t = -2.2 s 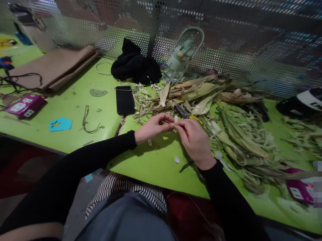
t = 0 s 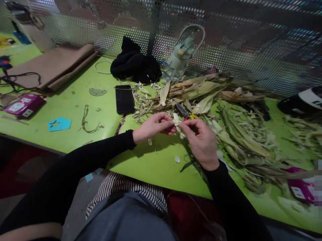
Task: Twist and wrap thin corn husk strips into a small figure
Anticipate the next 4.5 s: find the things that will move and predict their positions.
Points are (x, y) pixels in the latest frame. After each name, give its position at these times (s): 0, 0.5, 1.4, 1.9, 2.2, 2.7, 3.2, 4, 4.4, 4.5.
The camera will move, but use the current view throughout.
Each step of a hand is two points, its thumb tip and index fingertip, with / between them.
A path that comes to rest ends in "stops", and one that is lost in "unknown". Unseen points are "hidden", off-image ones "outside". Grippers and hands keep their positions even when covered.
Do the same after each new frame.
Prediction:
small pale corn husk strip figure: (177, 123) (178, 127) (177, 124) (179, 125) (181, 129) (180, 126) (180, 126) (178, 127) (177, 126) (178, 124)
left hand: (175, 122)/(172, 123) (176, 130)/(174, 128) (175, 124)/(171, 124) (177, 126)/(172, 126) (179, 130)/(174, 130) (177, 124)/(173, 124) (176, 122)/(171, 123) (181, 126)/(171, 125) (177, 122)/(170, 123) (178, 124)/(171, 124)
right hand: (179, 124)/(181, 125) (180, 123)/(182, 123) (176, 125)/(178, 126) (178, 121)/(176, 123) (183, 120)/(181, 123) (181, 123)/(183, 133) (183, 123)/(186, 135) (172, 130)/(175, 130) (172, 128)/(177, 128) (175, 127)/(177, 129)

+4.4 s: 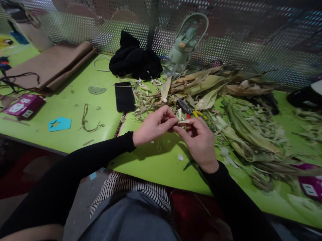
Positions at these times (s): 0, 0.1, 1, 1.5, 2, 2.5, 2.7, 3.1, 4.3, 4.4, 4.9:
small pale corn husk strip figure: (180, 123) (181, 121) (177, 121) (177, 124) (177, 124) (178, 126) (179, 127) (182, 125) (178, 123) (177, 124) (180, 131)
left hand: (179, 119)/(172, 120) (181, 121)/(173, 121) (180, 125)/(180, 119) (181, 128)/(178, 127) (179, 129)/(177, 123) (183, 130)/(179, 125) (182, 130)/(175, 127) (180, 123)/(176, 131) (181, 127)/(179, 125) (182, 128)/(178, 126) (176, 134)/(176, 134)
right hand: (175, 125)/(180, 125) (177, 123)/(180, 125) (180, 125)/(179, 125) (182, 126)/(187, 125) (180, 127)/(181, 127) (182, 121)/(182, 133) (182, 122)/(185, 133) (177, 126)/(181, 125) (180, 126)/(179, 124) (178, 126)/(180, 128) (184, 125)/(187, 138)

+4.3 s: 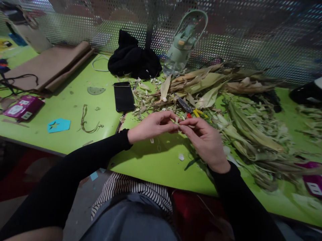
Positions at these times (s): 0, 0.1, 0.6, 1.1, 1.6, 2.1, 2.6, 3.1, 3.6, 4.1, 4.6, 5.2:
small pale corn husk strip figure: (178, 123) (177, 124) (180, 130) (175, 132) (176, 133) (177, 129) (177, 120) (179, 122) (184, 125) (183, 121) (179, 129) (183, 128)
left hand: (181, 126)/(179, 124) (182, 127)/(177, 125) (176, 133)/(176, 133) (177, 137)/(181, 119) (181, 143)/(177, 135) (182, 136)/(182, 132) (179, 124)/(179, 122) (187, 128)/(178, 125) (187, 130)/(182, 127) (182, 126)/(177, 124) (182, 129)/(177, 138) (182, 127)/(176, 137)
right hand: (179, 125)/(179, 124) (178, 125)/(180, 128) (183, 124)/(187, 137) (176, 127)/(177, 131) (177, 128)/(179, 132) (180, 123)/(178, 121) (177, 124)/(177, 132) (181, 125)/(180, 135) (181, 131)/(187, 143) (180, 121)/(181, 129) (177, 124)/(180, 127) (185, 120)/(188, 124)

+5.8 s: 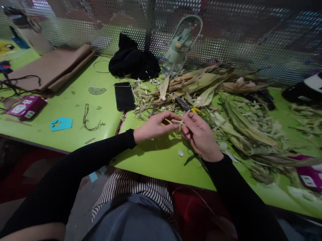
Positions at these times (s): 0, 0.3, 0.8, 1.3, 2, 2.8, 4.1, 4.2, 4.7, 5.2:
small pale corn husk strip figure: (180, 123) (182, 123) (187, 119) (179, 124) (176, 122) (179, 123) (181, 130) (181, 130) (180, 124) (180, 130)
left hand: (179, 125)/(180, 121) (177, 120)/(179, 114) (176, 116)/(182, 113) (177, 126)/(178, 121) (179, 124)/(174, 117) (179, 128)/(177, 121) (180, 128)/(181, 125) (180, 127)/(179, 127) (178, 120)/(173, 113) (182, 123)/(177, 127)
right hand: (181, 115)/(184, 121) (181, 125)/(187, 122) (187, 119)/(189, 121) (179, 120)/(181, 124) (178, 123)/(177, 122) (179, 123)/(180, 124) (183, 118)/(174, 123) (179, 121)/(174, 120) (181, 121)/(184, 116) (182, 125)/(184, 117)

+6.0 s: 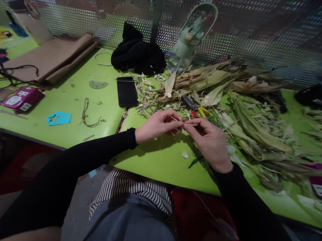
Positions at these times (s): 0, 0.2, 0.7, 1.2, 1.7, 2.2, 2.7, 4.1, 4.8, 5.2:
small pale corn husk strip figure: (183, 124) (184, 124) (184, 122) (186, 122) (193, 127) (179, 119) (181, 120) (179, 121) (184, 127) (185, 126)
left hand: (185, 123)/(182, 122) (184, 122)/(180, 122) (186, 122)/(182, 121) (188, 124)/(182, 122) (195, 127)/(183, 127) (177, 115)/(178, 117) (182, 122)/(181, 120) (182, 123)/(178, 119) (184, 131)/(183, 128) (188, 129)/(182, 126)
right hand: (183, 124)/(183, 125) (184, 122)/(183, 125) (188, 119)/(182, 121) (186, 120)/(182, 123) (196, 121)/(191, 124) (196, 118)/(197, 114) (186, 125)/(185, 123) (182, 129)/(180, 128) (186, 124)/(187, 119) (184, 126)/(185, 124)

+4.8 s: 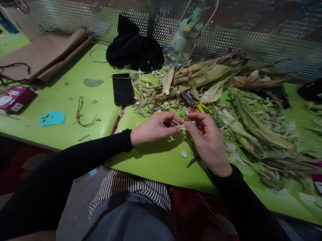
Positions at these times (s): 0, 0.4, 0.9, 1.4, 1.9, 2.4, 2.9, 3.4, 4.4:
left hand: (183, 129)/(182, 126) (186, 127)/(180, 124) (182, 122)/(179, 124) (183, 126)/(182, 124) (181, 121)/(182, 122) (178, 131)/(182, 123) (178, 131)/(180, 122) (179, 131)/(178, 123) (184, 132)/(179, 130)
right hand: (184, 121)/(185, 117) (182, 124)/(184, 122) (181, 126)/(182, 124) (181, 125)/(182, 126) (183, 124)/(184, 122) (181, 126)/(181, 129) (179, 128)/(181, 128) (178, 129)/(180, 129) (181, 130)/(184, 128)

